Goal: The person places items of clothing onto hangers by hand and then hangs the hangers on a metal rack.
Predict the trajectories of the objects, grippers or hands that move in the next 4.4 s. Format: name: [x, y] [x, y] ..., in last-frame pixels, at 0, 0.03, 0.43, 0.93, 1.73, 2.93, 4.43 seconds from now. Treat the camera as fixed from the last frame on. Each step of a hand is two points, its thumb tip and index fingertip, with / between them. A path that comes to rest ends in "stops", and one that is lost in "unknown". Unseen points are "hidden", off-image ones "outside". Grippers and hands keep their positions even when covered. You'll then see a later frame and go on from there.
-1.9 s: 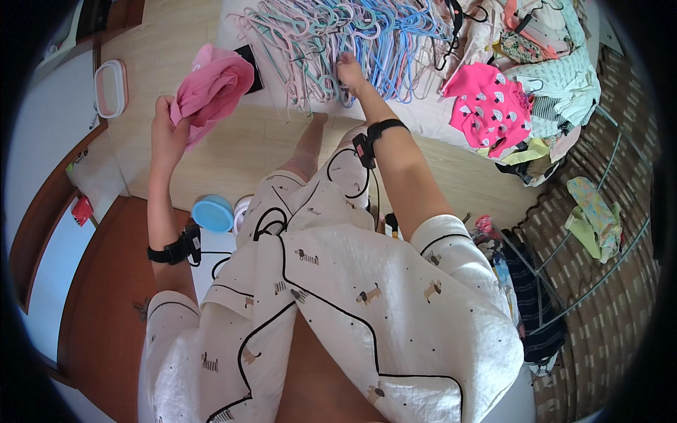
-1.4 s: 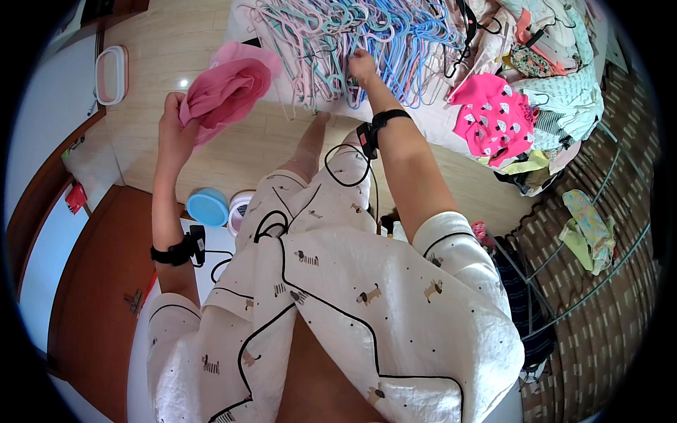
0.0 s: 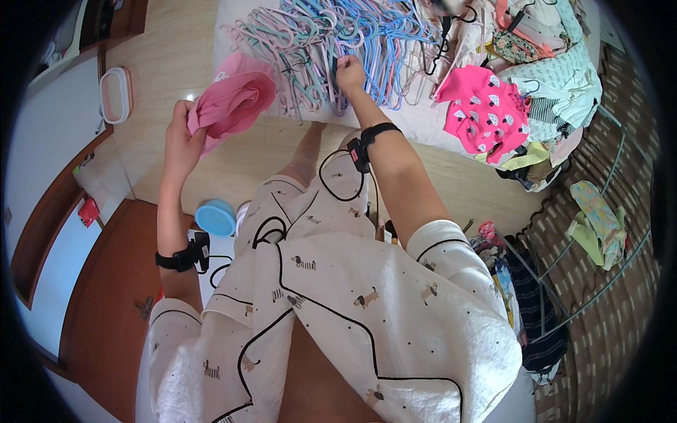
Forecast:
light pink shirt with white prints: [233, 100] [234, 100] [244, 91] [267, 77] [378, 23] [594, 199] [614, 223]
lilac plastic hanger: hidden hidden [377, 65] [407, 81] [480, 146] [546, 207] [625, 183]
left hand: [201, 122]/[198, 111] [201, 121]/[199, 110] [208, 115]/[209, 98] [223, 94]/[219, 80] [342, 5]/outside [598, 127]/[613, 136] [573, 286]/[583, 283]
right hand: [340, 60]/[341, 63] [341, 60]/[343, 63] [378, 59]/[379, 60] [433, 80]/[429, 83] [542, 180]/[538, 170] [553, 280]/[550, 269] [568, 269]/[571, 255]

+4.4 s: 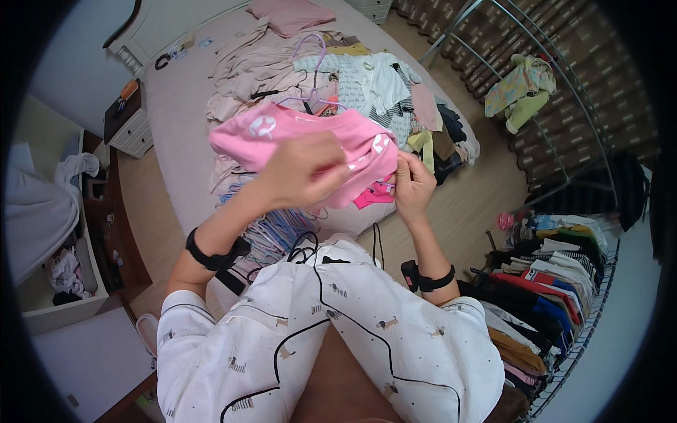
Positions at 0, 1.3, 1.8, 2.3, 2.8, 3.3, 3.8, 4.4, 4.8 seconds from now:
light pink shirt with white prints: [307, 129] [322, 142] [297, 136] [311, 173] [314, 159] [328, 164] [347, 157] [375, 196] [368, 183]
lilac plastic hanger: [312, 108] [230, 110] [252, 124] [269, 136] [309, 116] [328, 119] [366, 124] [393, 171] [367, 136]
left hand: [336, 166]/[333, 157] [246, 115]/[247, 124] [245, 122]/[245, 128] [260, 140]/[257, 142] [262, 133]/[263, 127] [269, 140]/[265, 142] [312, 138]/[308, 138] [355, 192]/[354, 192] [342, 168]/[342, 166]
right hand: [397, 157]/[392, 152] [435, 162]/[427, 166] [394, 173]/[393, 171] [363, 141]/[362, 137] [373, 134]/[377, 129] [386, 137]/[388, 133] [397, 131]/[401, 121] [406, 167]/[409, 169] [369, 140]/[370, 142]

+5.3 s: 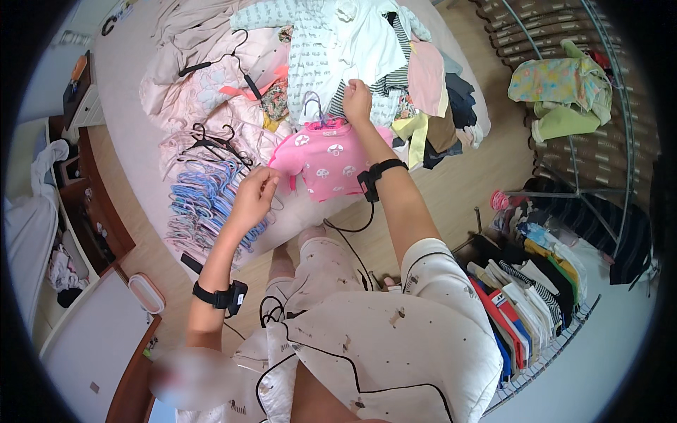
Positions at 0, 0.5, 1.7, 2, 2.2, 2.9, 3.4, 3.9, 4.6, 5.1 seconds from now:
white top with lace collar: [365, 44] [369, 35] [332, 263] [200, 371] [172, 402] outside [162, 413] [167, 401] [169, 396] [167, 354]
left hand: [276, 180]/[277, 177] [285, 162]/[287, 161] [258, 216]/[262, 208] [209, 269]/[199, 269] [192, 301]/[178, 307] [154, 332]/[146, 340] [145, 313]/[139, 321] [199, 313]/[191, 296] [193, 310]/[199, 300] [168, 271]/[176, 252]
right hand: [345, 88]/[348, 81] [355, 53]/[357, 51] [344, 172]/[328, 161] [261, 226]/[246, 220] [222, 266]/[205, 252] [187, 323]/[164, 300] [218, 319]/[216, 306] [188, 319]/[184, 314] [189, 307]/[179, 296] [160, 271]/[153, 260]

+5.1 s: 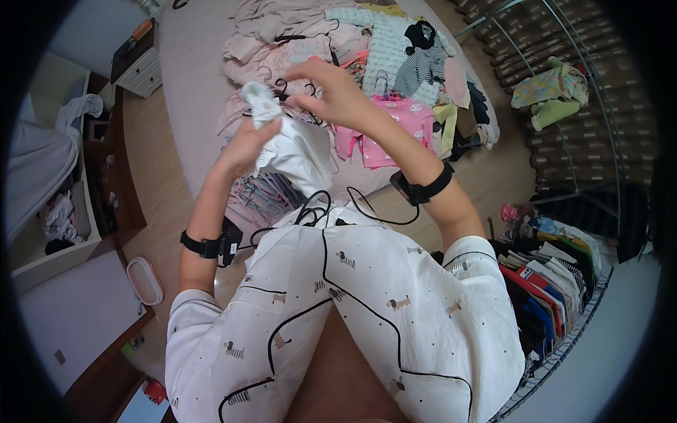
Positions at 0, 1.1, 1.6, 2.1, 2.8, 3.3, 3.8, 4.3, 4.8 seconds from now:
white top with lace collar: [288, 143] [277, 117] [274, 117] [277, 151] [285, 197] [235, 219] [202, 224] [214, 219] [219, 215]
left hand: [281, 121]/[288, 116] [229, 95]/[240, 99] [246, 95]/[262, 96] [279, 145]/[281, 131] [280, 202]/[282, 193] [222, 225]/[223, 225] [196, 226]/[198, 228] [208, 222]/[209, 225] [216, 222]/[217, 224]
right hand: [294, 98]/[295, 85] [343, 89]/[345, 91] [320, 71]/[296, 71] [297, 142]/[277, 102] [293, 186]/[288, 177] [297, 208]/[300, 200] [299, 206]/[295, 202] [279, 185]/[278, 181] [271, 176]/[277, 178]

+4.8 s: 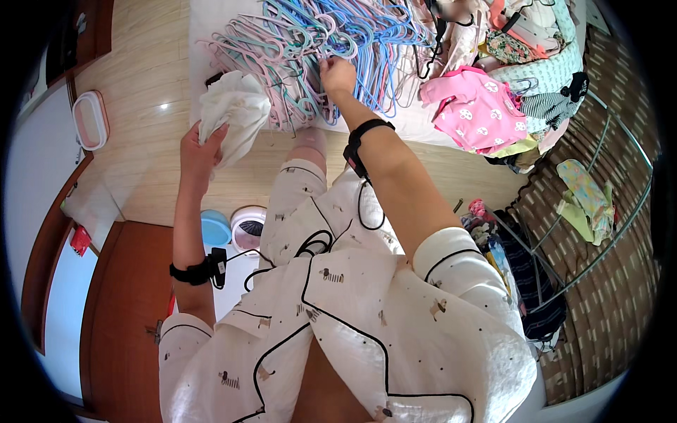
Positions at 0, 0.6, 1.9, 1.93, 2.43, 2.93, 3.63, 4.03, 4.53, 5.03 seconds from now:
white top with lace collar: [234, 112] [243, 110] [273, 109] [274, 109] [294, 96] [349, 90] [542, 132] [546, 124] [575, 201] [579, 158]
lilac plastic hanger: hidden hidden [353, 64] [356, 64] [409, 106] [475, 126] [514, 193] [522, 181] [523, 208] [524, 196]
left hand: [226, 124]/[224, 126] [236, 123]/[233, 125] [265, 118]/[260, 117] [265, 118]/[260, 116] [281, 102]/[276, 108] [339, 77]/[332, 77] [559, 133]/[553, 103] [571, 124]/[566, 91] [553, 191]/[585, 204] [558, 93]/[605, 105]
right hand: [323, 61]/[329, 66] [318, 53]/[327, 59] [351, 43]/[349, 36] [354, 42]/[352, 39] [413, 68]/[413, 70] [496, 136]/[495, 132] [539, 181]/[540, 173] [552, 215]/[552, 212] [559, 227]/[547, 220] [566, 245]/[553, 237]

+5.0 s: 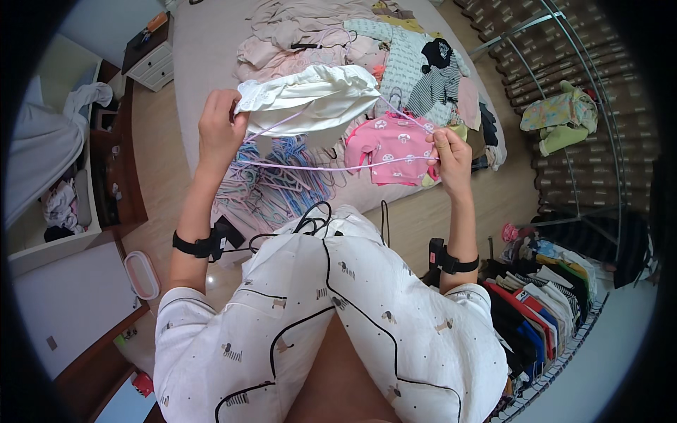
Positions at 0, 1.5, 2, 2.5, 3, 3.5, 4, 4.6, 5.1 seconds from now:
white top with lace collar: [309, 98] [309, 125] [309, 130] [311, 131] [303, 136] [310, 133] [302, 129] [297, 138] [315, 125]
lilac plastic hanger: [344, 143] [350, 139] [352, 148] [352, 148] [347, 145] [351, 138] [345, 141] [325, 155] [355, 156]
left hand: [244, 110]/[241, 97] [258, 130]/[260, 127] [251, 126]/[261, 124] [248, 139]/[250, 137] [250, 137]/[256, 123] [257, 144]/[261, 126] [249, 140]/[254, 120] [236, 136]/[244, 115] [322, 187]/[339, 176]
right hand: [438, 131]/[427, 141] [437, 138]/[429, 148] [433, 144]/[426, 154] [433, 147]/[426, 158] [426, 146]/[420, 154] [428, 145]/[423, 152] [413, 145]/[411, 155] [372, 173]/[380, 146] [355, 155]/[376, 121]

